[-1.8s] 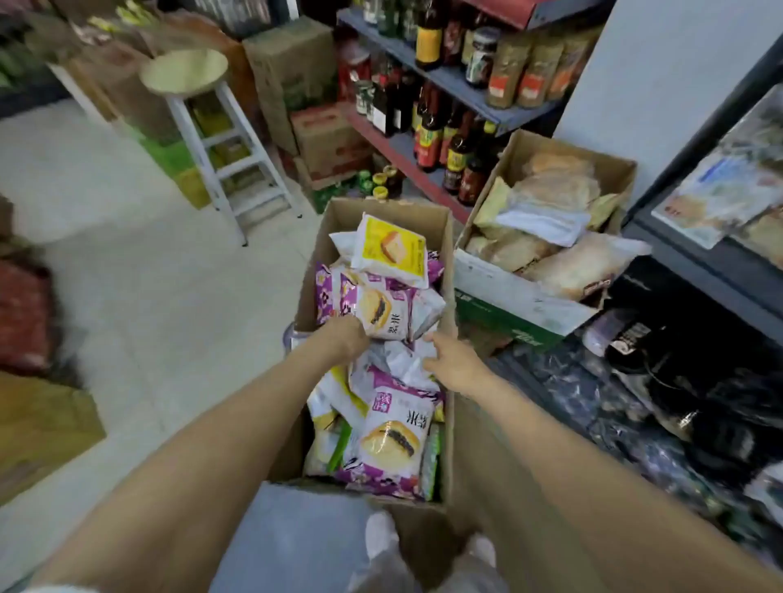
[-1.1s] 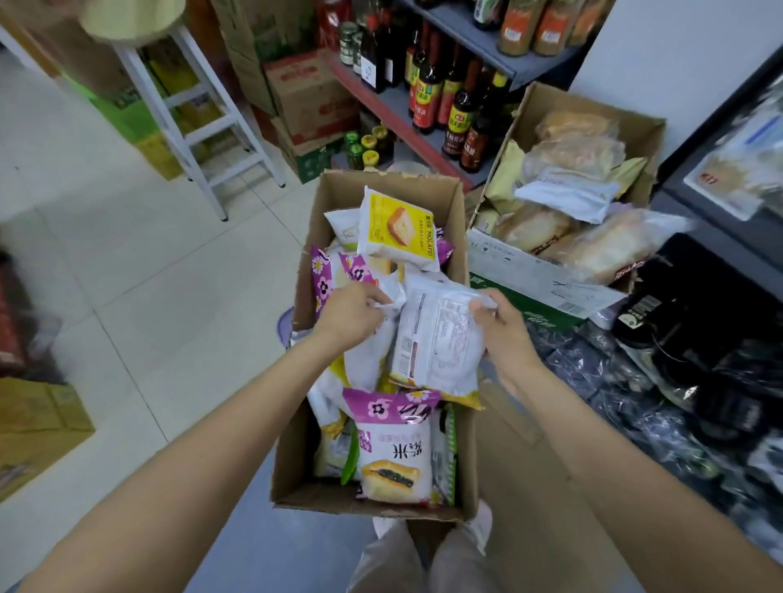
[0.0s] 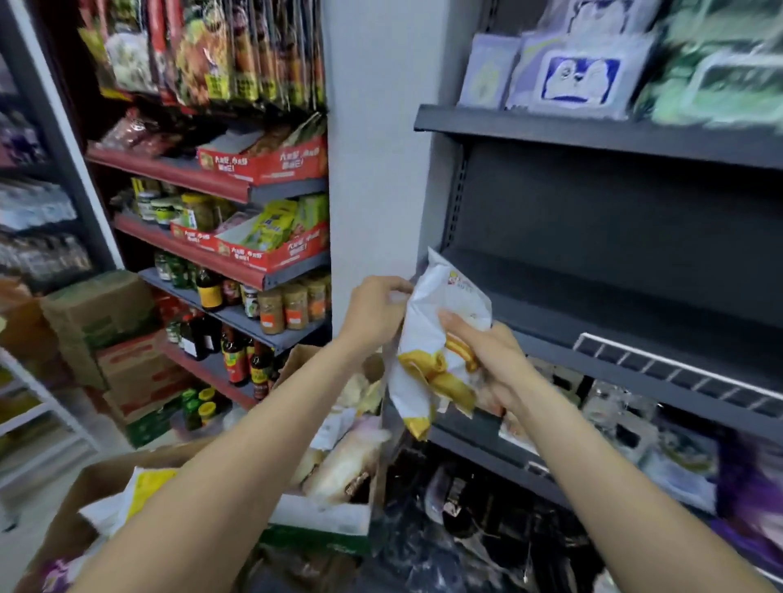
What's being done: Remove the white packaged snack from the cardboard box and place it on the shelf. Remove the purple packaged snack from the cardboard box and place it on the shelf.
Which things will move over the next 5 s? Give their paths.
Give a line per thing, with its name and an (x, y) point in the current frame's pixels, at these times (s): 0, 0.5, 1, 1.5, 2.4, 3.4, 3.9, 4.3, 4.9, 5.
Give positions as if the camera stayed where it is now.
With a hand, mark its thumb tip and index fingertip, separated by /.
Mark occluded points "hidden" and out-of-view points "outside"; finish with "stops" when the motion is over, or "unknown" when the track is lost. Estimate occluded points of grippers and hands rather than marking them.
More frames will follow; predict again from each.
white toast snack packet: (440, 342) (501, 258) (494, 231) (477, 206) hidden hidden hidden hidden hidden hidden
white toast snack packet: (320, 374) (445, 261) (440, 226) (429, 204) (463, 214) (464, 226) stops
purple flowered snack packet: (137, 587) (137, 587) (137, 587) (137, 587) (137, 587) (137, 587) (137, 587) (137, 587) (137, 587) outside
left hand: (421, 298)/(421, 305) (453, 200)/(452, 215) (442, 209)/(424, 216) (426, 188)/(414, 192) (452, 204)/(436, 194) (416, 246)/(417, 246) (240, 463)/(241, 469) outside outside outside
right hand: (434, 310)/(440, 319) (507, 239)/(491, 241) (502, 216)/(511, 214) (477, 202)/(487, 198) (465, 214)/(472, 204) (430, 251)/(424, 249) (291, 464)/(293, 474) outside outside outside

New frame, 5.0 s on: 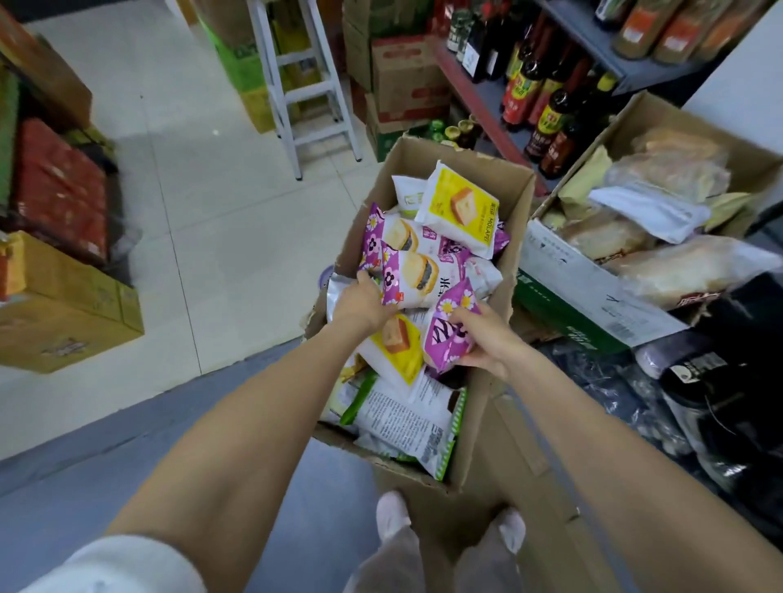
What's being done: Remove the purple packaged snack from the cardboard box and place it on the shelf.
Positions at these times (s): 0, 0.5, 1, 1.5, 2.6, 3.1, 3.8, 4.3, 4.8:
purple flowered snack packet: (449, 328) (463, 281) (572, 219) hidden hidden outside outside outside hidden
purple flowered snack packet: (422, 276) (415, 266) (499, 185) outside outside outside outside hidden outside
left hand: (397, 305)/(366, 280) (425, 293)/(396, 266) (520, 155)/(485, 132) outside outside outside outside unknown
right hand: (446, 314)/(447, 304) (443, 300)/(457, 278) (568, 195)/(572, 190) unknown

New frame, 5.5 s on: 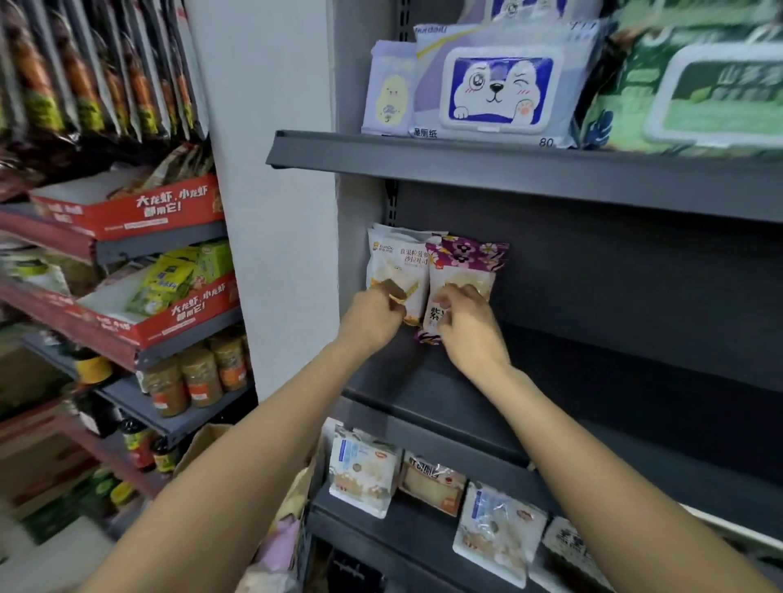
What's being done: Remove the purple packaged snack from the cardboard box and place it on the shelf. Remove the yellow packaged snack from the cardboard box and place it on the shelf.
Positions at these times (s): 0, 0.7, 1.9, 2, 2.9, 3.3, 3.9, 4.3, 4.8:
yellow cake snack packet: hidden outside outside outside (387, 307) (374, 263) (381, 290) hidden hidden
white toast snack packet: hidden hidden outside outside (305, 293) (296, 258) (331, 274) (371, 290) (378, 289)
left hand: (398, 305)/(399, 294) outside outside outside (268, 277)/(266, 277) (264, 245)/(263, 254) (295, 256)/(308, 251) (341, 281)/(338, 265) (319, 306)/(319, 294)
right hand: (447, 316)/(436, 295) outside outside outside (411, 290)/(427, 298) (404, 272)/(418, 249) (391, 263)/(394, 234) (383, 284)/(403, 225) (356, 319)/(360, 280)

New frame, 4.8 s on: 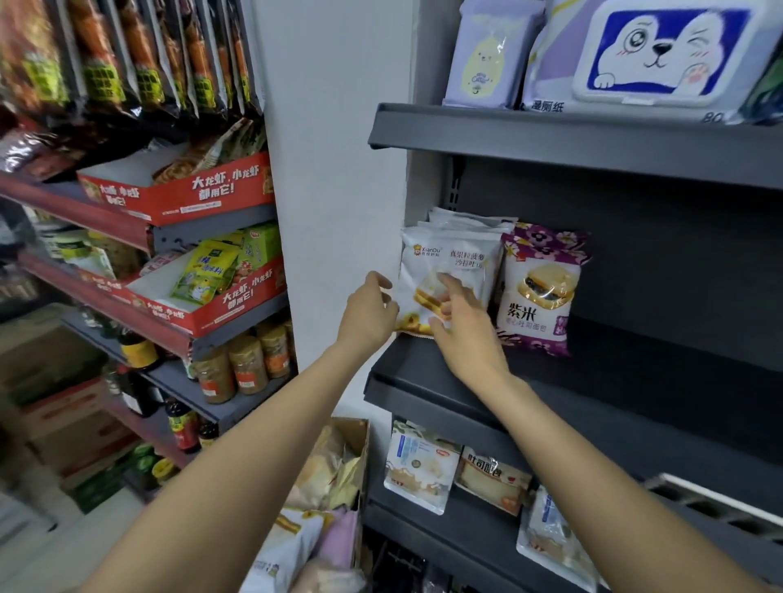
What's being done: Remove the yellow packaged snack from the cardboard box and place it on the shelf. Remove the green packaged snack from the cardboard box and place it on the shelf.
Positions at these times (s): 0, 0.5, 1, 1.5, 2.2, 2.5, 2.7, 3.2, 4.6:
green-edged white snack packet: outside outside outside outside outside outside outside outside (654, 286)
green-edged white snack packet: hidden hidden hidden hidden outside outside outside outside (595, 274)
left hand: (389, 299)/(386, 285) outside outside outside outside outside outside outside (593, 260)/(514, 231)
right hand: (434, 315)/(437, 272) outside outside outside outside outside outside outside (693, 260)/(709, 256)

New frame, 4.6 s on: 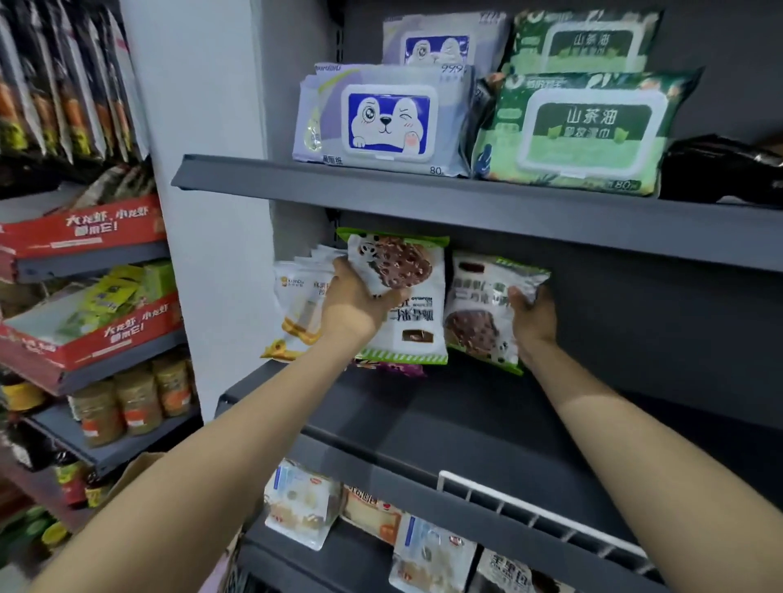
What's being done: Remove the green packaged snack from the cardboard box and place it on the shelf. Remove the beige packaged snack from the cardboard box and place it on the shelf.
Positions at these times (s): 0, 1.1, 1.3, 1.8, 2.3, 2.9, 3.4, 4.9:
green-edged white snack packet: (489, 312) (504, 327) hidden hidden hidden hidden hidden hidden
green-edged white snack packet: (399, 297) (460, 313) (481, 309) (482, 331) stops
left hand: (407, 287)/(351, 263) (469, 301)/(518, 287) (472, 303)/(487, 232) (451, 332)/(481, 280) (416, 321)/(410, 317) outside outside outside
right hand: (511, 288)/(532, 285) (497, 347)/(490, 311) (494, 335)/(494, 322) (495, 368)/(513, 345) (451, 354)/(445, 338) outside outside outside

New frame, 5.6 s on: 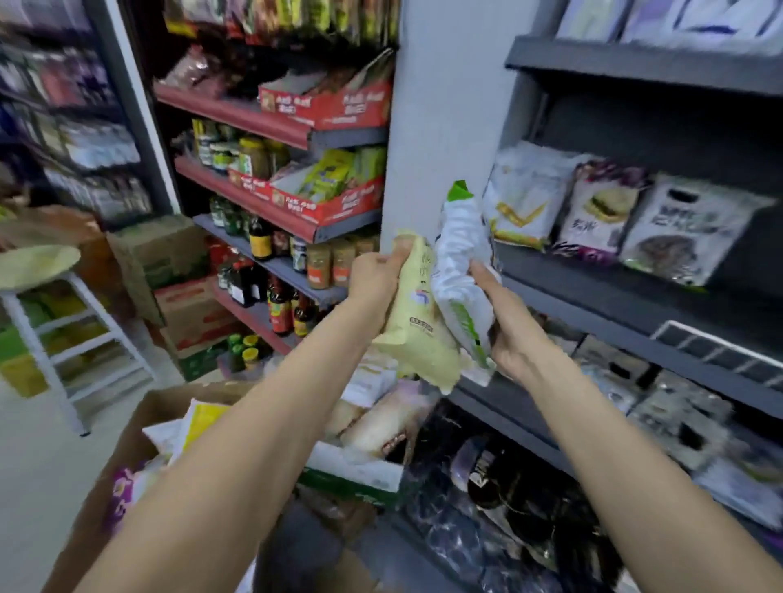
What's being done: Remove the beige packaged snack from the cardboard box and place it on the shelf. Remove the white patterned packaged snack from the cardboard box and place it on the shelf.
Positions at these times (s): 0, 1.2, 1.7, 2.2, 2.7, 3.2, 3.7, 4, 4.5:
green-edged white snack packet: (465, 275) (715, 238) outside outside outside hidden hidden hidden hidden
beige bread snack packet: (418, 318) (658, 216) (694, 231) (692, 251) (714, 245) (699, 253) hidden hidden hidden
left hand: (410, 240)/(404, 272) (648, 171)/(606, 164) (673, 197)/(644, 195) (673, 267)/(649, 227) (645, 261)/(649, 253) (426, 329)/(420, 331) (130, 566)/(125, 571) outside outside
right hand: (462, 257)/(451, 274) (701, 252)/(723, 251) (696, 227)/(736, 196) (672, 268)/(731, 209) (673, 281)/(704, 212) (458, 343)/(441, 336) (213, 540)/(216, 517) outside outside

